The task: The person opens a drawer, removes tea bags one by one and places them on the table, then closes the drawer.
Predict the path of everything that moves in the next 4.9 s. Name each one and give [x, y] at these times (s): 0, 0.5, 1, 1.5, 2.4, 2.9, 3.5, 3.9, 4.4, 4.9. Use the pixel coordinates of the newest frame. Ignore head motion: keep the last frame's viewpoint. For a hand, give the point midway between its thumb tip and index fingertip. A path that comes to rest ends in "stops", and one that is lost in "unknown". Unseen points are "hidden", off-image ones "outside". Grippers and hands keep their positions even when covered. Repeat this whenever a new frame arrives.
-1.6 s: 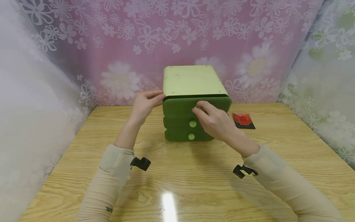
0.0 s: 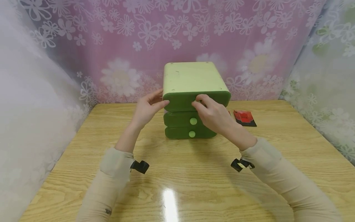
green drawer with round knob: [194, 120] [194, 120] [193, 119] [193, 119] [195, 132] [196, 142] [198, 147] [198, 149] stops
right hand: [198, 107] [199, 117] [194, 125] [194, 123] [196, 137] [198, 148] [200, 154] [200, 156] stops

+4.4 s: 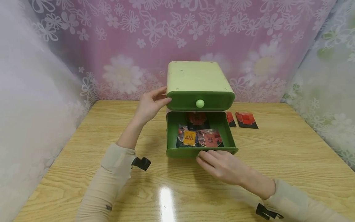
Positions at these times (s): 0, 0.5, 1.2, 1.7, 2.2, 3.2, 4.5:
dark tea bag with pink label: [210, 139] [210, 139] [210, 139] [209, 139] [209, 140] [213, 141] [271, 117]
right hand: [203, 159] [204, 160] [216, 132] [214, 138] [213, 138] [223, 142] [277, 114]

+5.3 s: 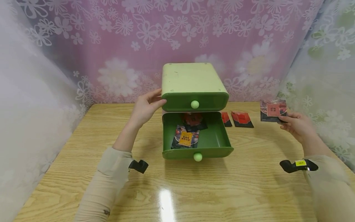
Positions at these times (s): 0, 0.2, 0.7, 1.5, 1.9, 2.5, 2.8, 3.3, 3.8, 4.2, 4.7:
dark tea bag with pink label: [271, 114] [272, 114] [264, 120] [263, 122] stops
red and black tea bag: [194, 121] [194, 121] [194, 121] [194, 121] [194, 121] [194, 121] [194, 121] [194, 121] [192, 120] [192, 121] [186, 125]

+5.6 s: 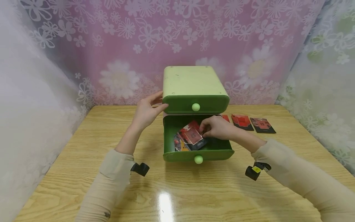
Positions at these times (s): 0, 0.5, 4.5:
red and black tea bag: [192, 135] [197, 136] [284, 126]
right hand: [206, 135] [208, 131] [295, 126]

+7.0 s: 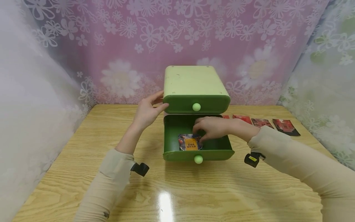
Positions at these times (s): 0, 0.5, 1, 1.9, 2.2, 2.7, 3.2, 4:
dark tea bag with orange label: [191, 144] [191, 144] [193, 143] [198, 145] [202, 142] [212, 137] [224, 131] [243, 128]
right hand: [200, 140] [197, 141] [199, 139] [208, 144] [213, 139] [224, 134] [235, 125] [256, 126]

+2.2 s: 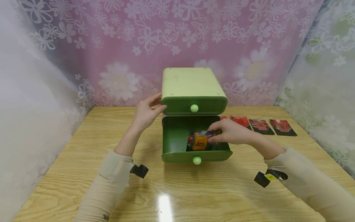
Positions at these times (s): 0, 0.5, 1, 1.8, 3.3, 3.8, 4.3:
dark tea bag with orange label: [200, 142] [210, 138] [221, 131] [240, 128] [233, 140] stops
right hand: [211, 139] [222, 135] [232, 125] [253, 126] [239, 136] stops

